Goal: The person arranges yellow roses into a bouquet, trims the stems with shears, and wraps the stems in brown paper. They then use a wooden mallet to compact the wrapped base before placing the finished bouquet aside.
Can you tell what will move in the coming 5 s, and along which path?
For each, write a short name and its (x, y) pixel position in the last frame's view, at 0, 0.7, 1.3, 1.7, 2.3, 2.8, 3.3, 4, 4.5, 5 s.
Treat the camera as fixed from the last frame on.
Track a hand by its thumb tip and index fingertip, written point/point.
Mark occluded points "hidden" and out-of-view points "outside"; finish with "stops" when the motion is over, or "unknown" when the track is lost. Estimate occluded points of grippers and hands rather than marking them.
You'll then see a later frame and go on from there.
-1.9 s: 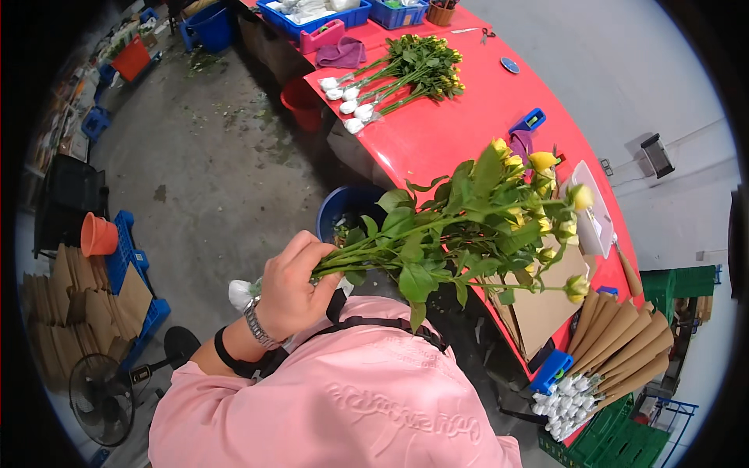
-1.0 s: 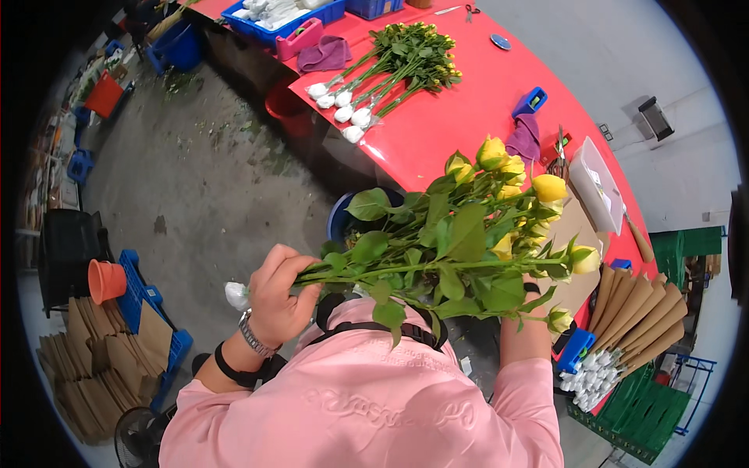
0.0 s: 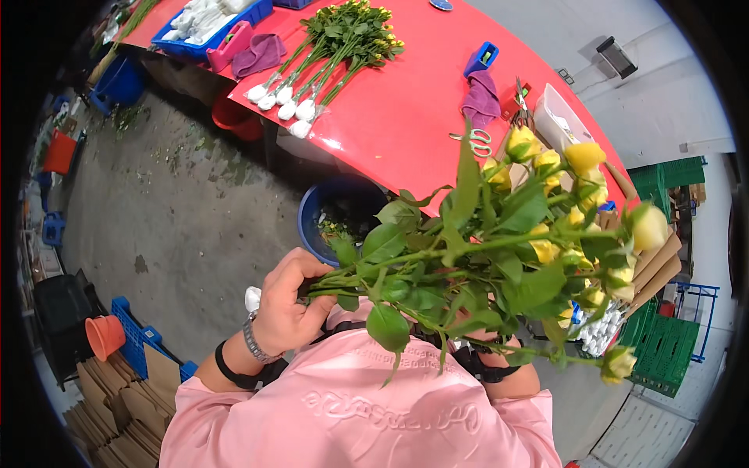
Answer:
bunch of yellow roses: (468, 257) (458, 242) (329, 192) (297, 214) (258, 205) (243, 219) (228, 245) (250, 237) (271, 210) (313, 187)
green-handled shears: (473, 142) (473, 142) (473, 142) (473, 142) (489, 198) (559, 314) (539, 322) (496, 325) (451, 294) (432, 266)
left hand: (332, 295)/(327, 275) (327, 306)/(325, 288) (318, 314)/(318, 301) (333, 340)/(336, 322) (331, 374)/(341, 324) (325, 383)/(314, 334) (334, 394)/(319, 353) (342, 367)/(317, 340) (335, 354)/(319, 337) (335, 331)/(325, 325)
right hand: (439, 306)/(433, 278) (411, 296)/(405, 273) (466, 174)/(466, 169) (471, 143)/(471, 141) (478, 216)/(462, 182) (507, 333)/(441, 360) (474, 307)/(443, 371) (443, 284)/(420, 357) (428, 318)/(386, 287) (413, 296)/(387, 237)

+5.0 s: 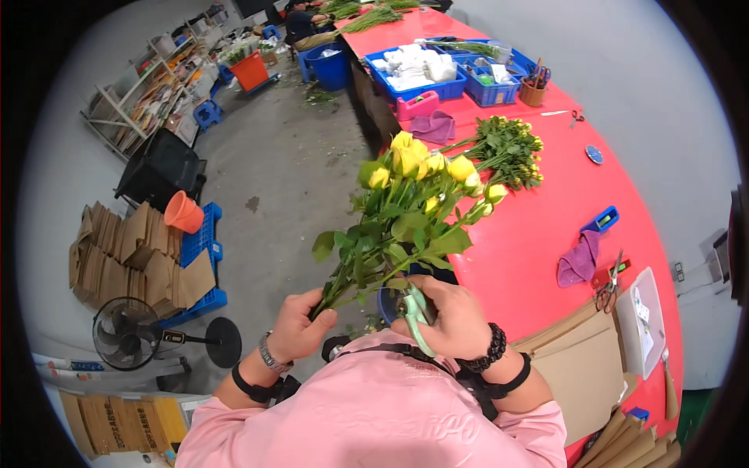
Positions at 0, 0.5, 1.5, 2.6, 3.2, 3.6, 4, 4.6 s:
bunch of yellow roses: (392, 228) (381, 237) (390, 297) (375, 297) (372, 289) (368, 291) (347, 294) (324, 248)
green-handled shears: (415, 309) (452, 295) (491, 344) (529, 308) stops
left hand: (337, 311)/(336, 310) (325, 307)/(326, 309) (353, 315)/(346, 311) (342, 328)/(336, 323) (336, 317)/(332, 318) (315, 325)/(320, 328) (295, 337)/(302, 336) (290, 298)/(308, 312)
right hand: (395, 328)/(411, 285) (429, 309)/(439, 280) (480, 344)/(497, 342) (497, 329)/(508, 320) (451, 385)/(462, 378) (413, 336)/(435, 319) (402, 309)/(410, 305) (381, 341)/(393, 322)

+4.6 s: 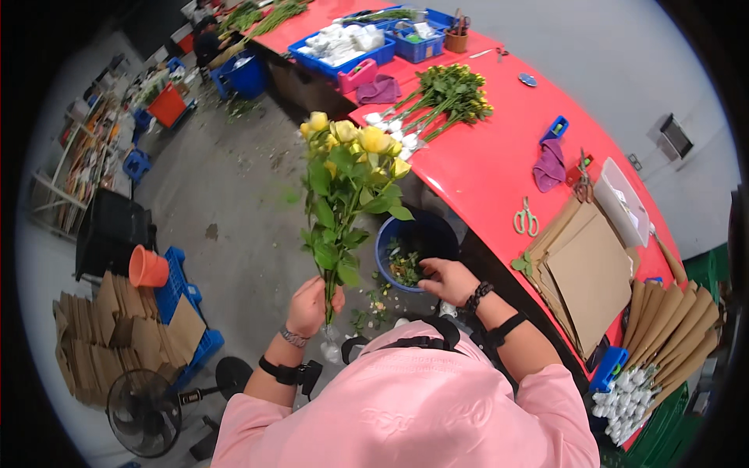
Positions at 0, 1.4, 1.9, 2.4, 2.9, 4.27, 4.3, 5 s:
bunch of yellow roses: (339, 208) (651, 376) (608, 388) (634, 309) (579, 276) (587, 284) (587, 285) (567, 295)
brown wrapping paper sheet: (589, 275) (589, 275) (589, 275) (584, 256) (606, 260) (586, 273) (586, 273) (568, 282)
left hand: (321, 274)/(344, 282) (555, 318)/(567, 306) (552, 309)/(566, 301) (560, 310)/(560, 306) (566, 299)/(566, 296) (581, 263)/(581, 253) (581, 269)/(582, 258) (559, 289)/(566, 282)
right hand: (424, 284)/(425, 263) (623, 394)/(626, 391) (591, 394)/(603, 389) (626, 340)/(632, 334) (592, 307)/(594, 301) (580, 290)/(594, 285) (580, 289)/(593, 285) (570, 308)/(571, 306)

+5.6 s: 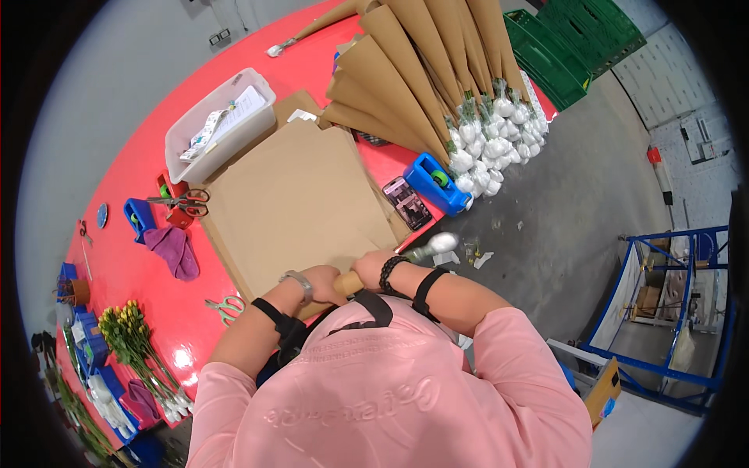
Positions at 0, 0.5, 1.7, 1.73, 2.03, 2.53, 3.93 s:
bunch of yellow roses: (346, 282) (378, 282) (383, 275) (384, 275) (391, 279) (366, 317) (333, 363)
brown wrapping paper sheet: (334, 285) (364, 286) (374, 286) (374, 286) (380, 293) (364, 345) (351, 388)
left hand: (343, 303)/(338, 285) (415, 299)/(394, 280) (450, 292)/(427, 275) (451, 291)/(427, 276) (451, 292)/(434, 278) (425, 330)/(405, 320) (406, 396)/(388, 391)
right hand: (365, 281)/(363, 273) (432, 282)/(426, 269) (456, 275)/(454, 262) (456, 273)/(455, 261) (460, 280)/(457, 268) (444, 186)/(444, 180) (456, 198)/(458, 204)

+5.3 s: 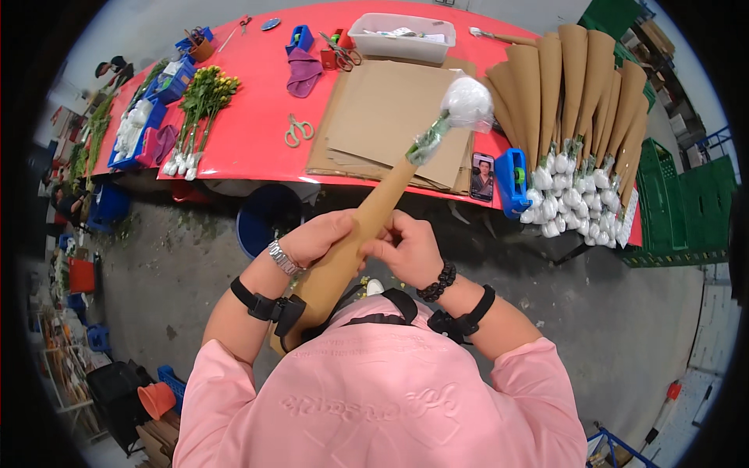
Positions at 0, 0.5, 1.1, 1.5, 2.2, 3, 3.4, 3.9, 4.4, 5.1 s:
bunch of yellow roses: (369, 222) (389, 235) (543, 149) (557, 116) (557, 116) hidden hidden hidden hidden hidden
brown wrapping paper sheet: (342, 257) (363, 247) (538, 114) (560, 92) (560, 92) hidden hidden hidden hidden hidden
bunch of yellow roses: (201, 108) (201, 108) (201, 108) (201, 108) (201, 108) (201, 108) (197, 108) (182, 91) (195, 91) (218, 106)
left hand: (359, 217)/(374, 240) (404, 257)/(401, 246) (521, 181)/(534, 157) (362, 254)/(350, 243) (278, 312)/(280, 313) (205, 179)/(205, 184) (204, 126)/(197, 127) (185, 118)/(181, 117) (241, 98)/(254, 96) (258, 138)/(272, 134)
right hand: (361, 246)/(375, 236) (425, 271)/(434, 262) (576, 190)/(581, 185) (604, 141)/(615, 134) (513, 199)/(518, 193) (427, 173)/(429, 172) (450, 285)/(452, 291) (441, 236)/(444, 239) (330, 129)/(332, 109) (321, 186)/(317, 195)

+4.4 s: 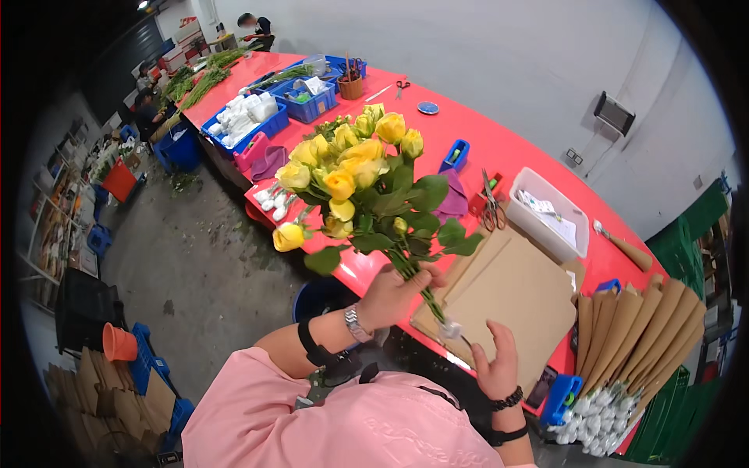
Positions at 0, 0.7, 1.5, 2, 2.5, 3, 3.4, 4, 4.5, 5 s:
bunch of yellow roses: (377, 216) (415, 295) (372, 293) (357, 304) (372, 302) (366, 302) (353, 312) (348, 324) (340, 330) (352, 326)
left hand: (426, 272)/(437, 273) (448, 377)/(455, 368) (416, 370)/(426, 375) (409, 386)/(419, 385) (413, 397)/(416, 390) (408, 397)/(417, 387) (402, 402)/(423, 393) (393, 418)/(436, 394) (390, 421)/(436, 392) (405, 407)/(430, 390)
right hand: (479, 345)/(491, 326) (458, 414)/(445, 409) (435, 421)/(424, 416) (434, 430)/(417, 426) (436, 430)/(418, 429) (432, 431)/(419, 424) (434, 434)/(435, 423) (439, 437)/(444, 426) stops

